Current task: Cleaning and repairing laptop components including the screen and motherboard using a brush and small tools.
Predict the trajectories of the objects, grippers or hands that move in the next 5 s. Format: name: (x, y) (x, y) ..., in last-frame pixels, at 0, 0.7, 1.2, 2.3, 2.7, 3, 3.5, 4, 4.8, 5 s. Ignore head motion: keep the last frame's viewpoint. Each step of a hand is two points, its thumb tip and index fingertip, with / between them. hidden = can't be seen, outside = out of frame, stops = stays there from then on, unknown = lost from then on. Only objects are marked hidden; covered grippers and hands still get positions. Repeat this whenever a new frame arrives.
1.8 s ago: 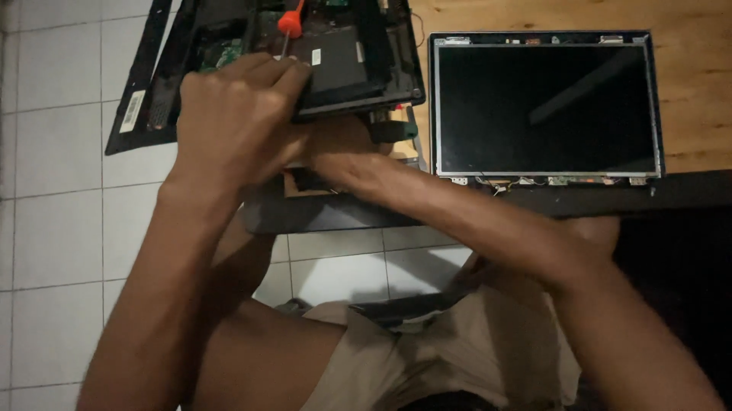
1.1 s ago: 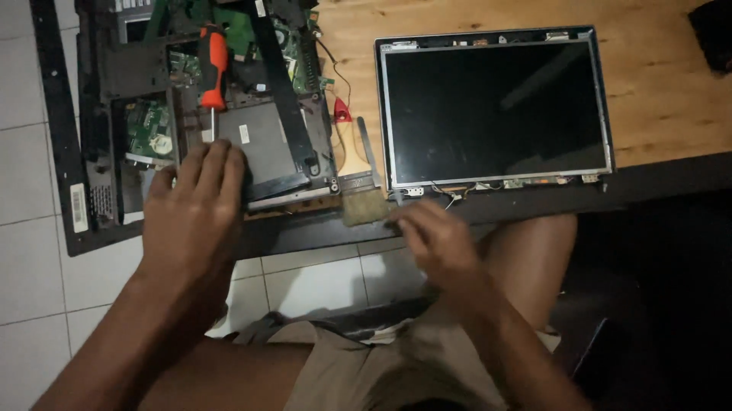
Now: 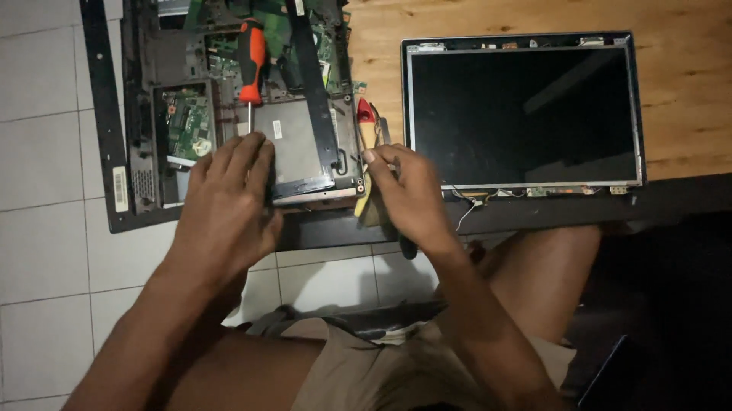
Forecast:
paintbrush with red-tipped wooden handle: (368, 143) (368, 143) (368, 143) (373, 157) (379, 151) (386, 150) (419, 183) (517, 209) outside outside
dark green screwdriver: (406, 242) (397, 265) (391, 278) (316, 278) (297, 270) (300, 263) (366, 217) (383, 164) (400, 160) (390, 167)
yellow tweezers: (364, 194) (394, 219) (404, 202) (302, 288) (280, 291) (300, 281) (373, 228) (391, 164) (403, 171) (393, 172)
left hand: (276, 213)/(266, 142) (343, 255)/(349, 251) (388, 283)/(379, 274) (317, 301)/(309, 309) (306, 294)/(300, 292) (309, 284)/(307, 283) (378, 238)/(379, 235) (392, 183)/(381, 173) (409, 192)/(413, 159) (402, 191)/(396, 160)
right hand: (371, 159)/(368, 165) (404, 207)/(410, 167) (436, 196)/(417, 190) (365, 204)/(380, 159) (374, 196)/(391, 159) (390, 191)/(385, 164) (448, 220)/(436, 212) (532, 255)/(527, 247) outside (700, 165)/(729, 143)

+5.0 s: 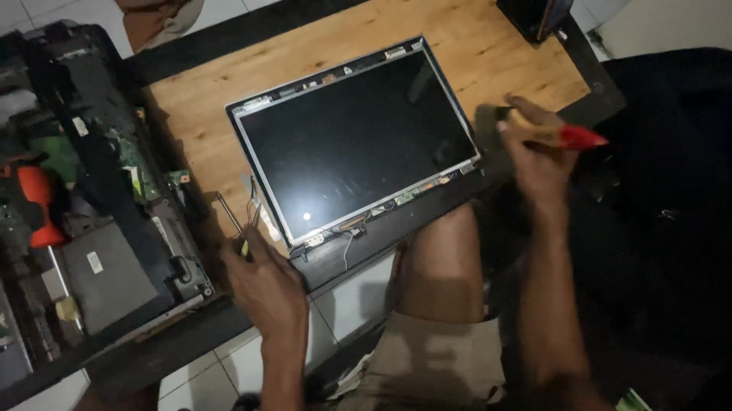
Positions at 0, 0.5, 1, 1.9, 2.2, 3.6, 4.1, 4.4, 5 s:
paintbrush with red-tipped wooden handle: (535, 134) (422, 175) (405, 206) (419, 216) (410, 195) (342, 203) (293, 170) (520, 137) (499, 125)
dark green screwdriver: (241, 235) (245, 250) stops
yellow tweezers: (248, 237) (244, 252) stops
left hand: (268, 251)/(248, 224) (333, 247)/(313, 218) (330, 244)/(308, 223) (329, 247)/(312, 228) (338, 250)/(342, 222) (353, 260)/(338, 245) (357, 263)/(340, 246) (342, 268)/(324, 256) (347, 277)/(335, 260)
right hand: (502, 127)/(513, 102) (388, 184)/(392, 164) (377, 221)/(373, 199) (395, 239)/(393, 227) (386, 204)/(387, 192) (331, 225)/(343, 222) (288, 195)/(284, 178) (503, 122)/(520, 109) (477, 130)/(480, 109)

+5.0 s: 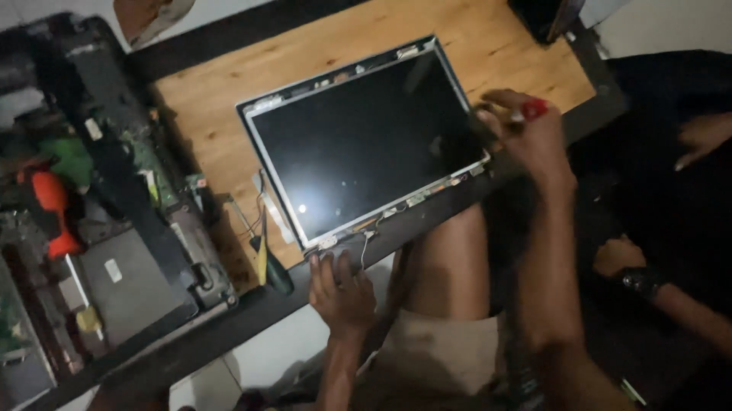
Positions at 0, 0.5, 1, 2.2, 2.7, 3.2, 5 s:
paintbrush with red-tipped wooden handle: (509, 116) (415, 40) (378, 72) (250, 102) (302, 152) (297, 180) (487, 154)
right hand: (485, 121)/(488, 100) (409, 46)/(406, 23) (366, 84)/(354, 58) (240, 127)/(226, 98) (294, 188)/(284, 163) (291, 207)/(297, 197) (454, 151)/(455, 137)

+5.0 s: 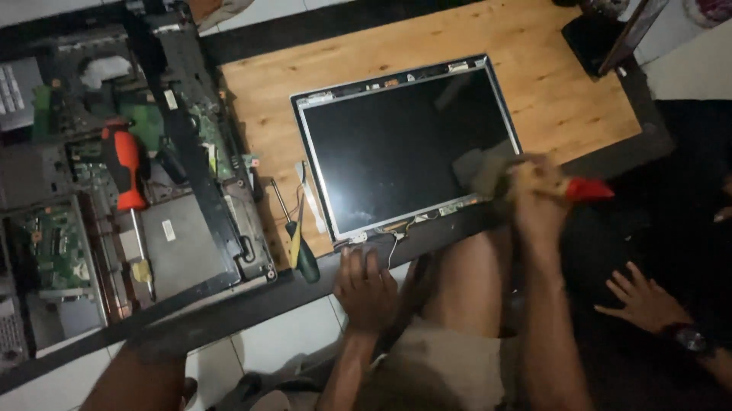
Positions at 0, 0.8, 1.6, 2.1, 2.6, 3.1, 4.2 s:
paintbrush with red-tipped wooden handle: (540, 183) (572, 189) (571, 212) (573, 215) (566, 162) (553, 195) (414, 223)
left hand: (385, 267)/(374, 249) (376, 268)/(356, 238) (376, 260)/(352, 241) (379, 258)/(355, 239) (378, 261)/(353, 242) stops
right hand: (507, 175)/(509, 161) (568, 167)/(558, 164) (532, 203)/(538, 198) (537, 192)/(551, 186) (526, 159)/(539, 157) (501, 194)/(504, 188) (391, 231)/(386, 230)

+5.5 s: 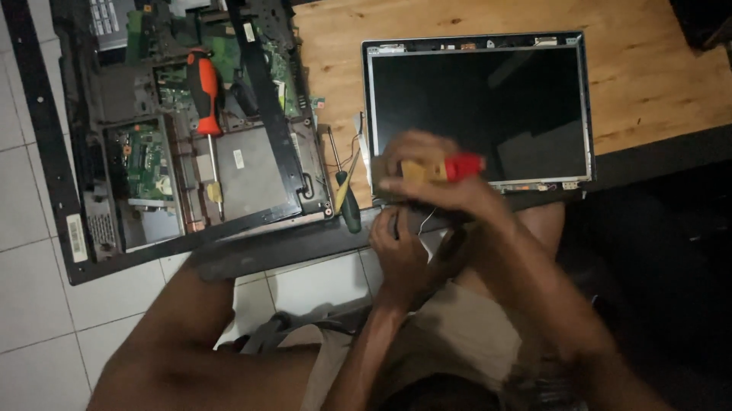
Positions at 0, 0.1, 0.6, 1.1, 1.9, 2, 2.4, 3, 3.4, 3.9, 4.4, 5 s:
paintbrush with red-tipped wooden handle: (423, 171) (421, 132) (397, 24) (578, 12) (601, 23) (612, 24) (650, 92) (565, 204) (472, 258) (303, 295) (257, 260) (265, 258)
left hand: (415, 226)/(408, 204) (410, 224)/(406, 206) (406, 227)/(404, 205) (406, 223)/(404, 204) (402, 224)/(406, 202) (402, 223)/(405, 204) (401, 227)/(404, 206) (406, 224)/(400, 199) (461, 318)/(435, 268) (275, 298)/(246, 273) (274, 273)/(229, 256) (308, 291)/(295, 265)
right hand: (384, 180)/(392, 168) (379, 148)/(390, 136) (362, 37)/(375, 33) (555, 21)/outside (571, 38)/(589, 25) (582, 51)/(602, 29) (610, 117)/(611, 104) (517, 203)/(526, 183) (442, 294)/(441, 272) (360, 286)/(346, 275) (302, 261)/(299, 251) (419, 257)/(411, 249)

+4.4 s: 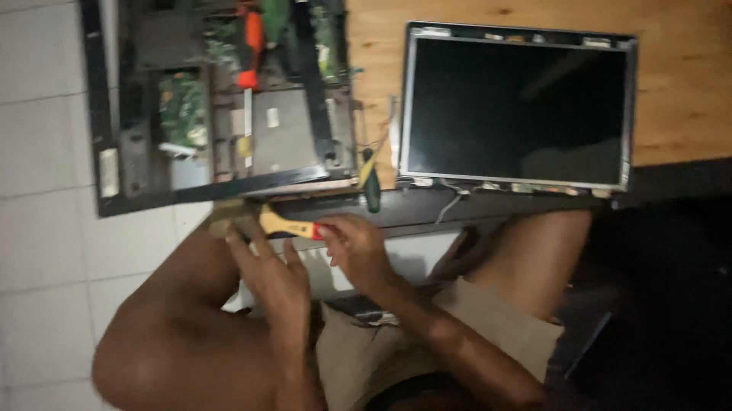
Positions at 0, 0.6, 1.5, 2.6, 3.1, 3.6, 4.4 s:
left hand: (290, 242)/(251, 218) (322, 259)/(314, 232) (436, 241)/(433, 202) (431, 229)/(423, 199) (427, 211)/(416, 172) (401, 201)/(395, 161) (404, 210)/(402, 170)
right hand: (319, 232)/(317, 222) (435, 241)/(428, 232) (504, 55)/(511, 48) (520, 35)/(524, 44) (505, 36)/(509, 48) (496, 47)/(500, 40) (490, 47)/(504, 48)

